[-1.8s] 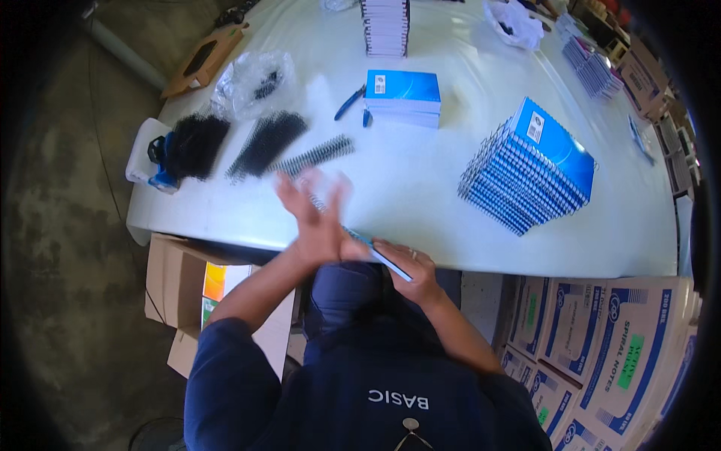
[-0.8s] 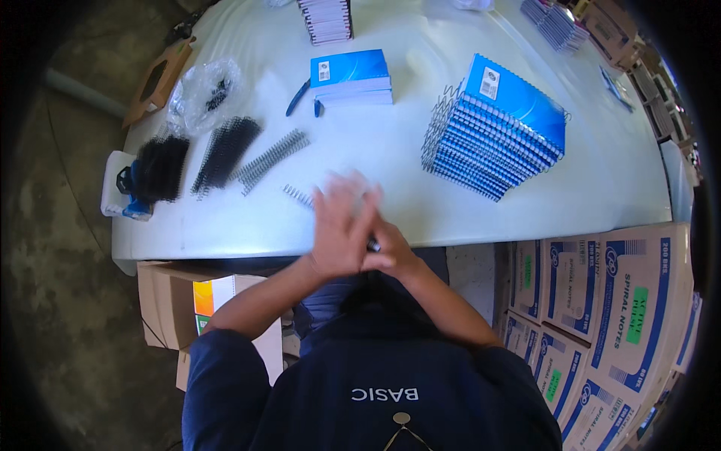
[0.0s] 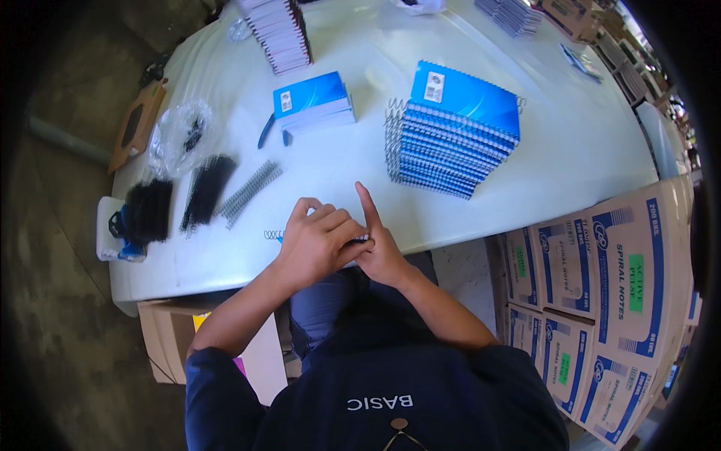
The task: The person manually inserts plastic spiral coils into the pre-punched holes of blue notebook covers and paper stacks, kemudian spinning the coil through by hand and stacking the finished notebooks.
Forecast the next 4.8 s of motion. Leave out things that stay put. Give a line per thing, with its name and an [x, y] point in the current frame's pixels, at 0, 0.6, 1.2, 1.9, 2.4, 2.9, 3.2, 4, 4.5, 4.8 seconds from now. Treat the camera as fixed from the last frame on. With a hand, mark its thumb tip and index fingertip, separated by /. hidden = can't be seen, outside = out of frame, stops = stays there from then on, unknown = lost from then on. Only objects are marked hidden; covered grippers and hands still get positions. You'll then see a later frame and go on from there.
blue notebook: [327, 241] [385, 240] [491, 100] [466, 96] stops
black spiral coil: [315, 237] [398, 235] [500, 82] [475, 74] stops
blue notebook: [309, 95] [309, 95] [309, 95] [305, 90] [350, 216] [363, 212] [362, 211] [361, 215] [354, 221] [353, 223]
black spiral coil: hidden hidden hidden hidden hidden [251, 174] [255, 171] [288, 203] [298, 212] [297, 213]
left hand: [360, 244]/[358, 234] [408, 241]/[401, 211] [482, 118]/[485, 97] [304, 104]/[305, 85] [269, 181]/[262, 166] [249, 181]/[239, 182] [259, 184]/[260, 177] [309, 208]/[297, 200] [312, 223]/[310, 207] [309, 229]/[305, 209]
right hand: [347, 242]/[363, 182] [388, 252]/[403, 177] [510, 134]/[534, 114] [517, 184]/[531, 161] [362, 223]/[352, 207] [370, 219]/[363, 205] [369, 221]/[363, 203] [367, 222]/[358, 208] [363, 225]/[355, 211] [363, 227]/[354, 214]

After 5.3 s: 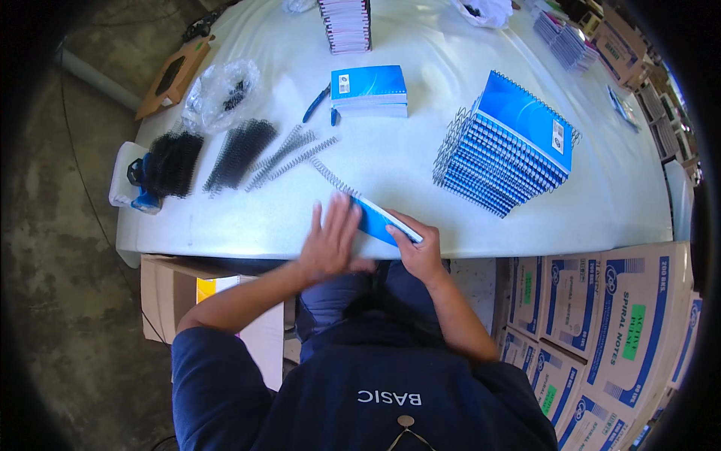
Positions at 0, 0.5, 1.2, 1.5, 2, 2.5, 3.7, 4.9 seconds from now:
blue notebook: [384, 222] [370, 242] [366, 249] [363, 252] [353, 220] [360, 214] [416, 214] [524, 117]
black spiral coil: [336, 180] [323, 219] [321, 216] [314, 215] [344, 200] [335, 200] [414, 208] [540, 103]
left hand: [371, 264]/[358, 208] [361, 264]/[325, 202] [379, 264]/[352, 201] [392, 263]/[369, 193] [394, 249]/[398, 216] [378, 217]/[383, 202] [412, 201]/[424, 179] [456, 76]/[460, 88]
right hand: [391, 230]/[385, 214] [379, 245]/[365, 228] [365, 250]/[356, 230] [365, 252]/[356, 230] [373, 237]/[371, 222] [373, 224]/[371, 214] [445, 226]/[443, 206] [566, 172]/[571, 157]

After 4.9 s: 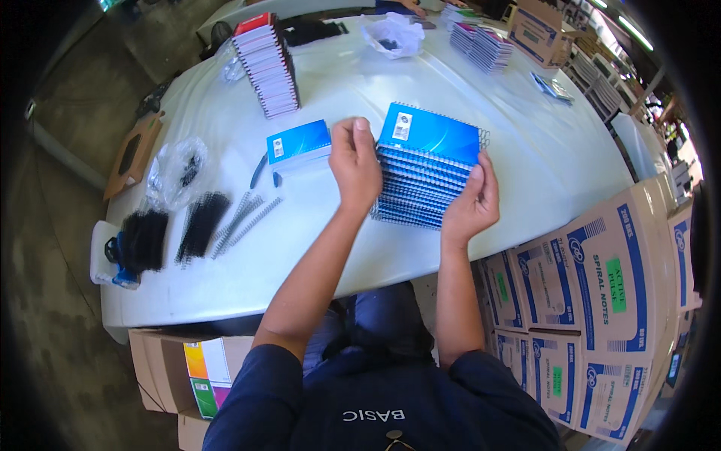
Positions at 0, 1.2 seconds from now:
blue notebook: [299, 141] [333, 252]
black spiral coil: [255, 221] [270, 231]
left hand: [355, 121]/[363, 130] [275, 234]/[281, 234]
right hand: [478, 170]/[481, 154] [343, 258]/[334, 243]

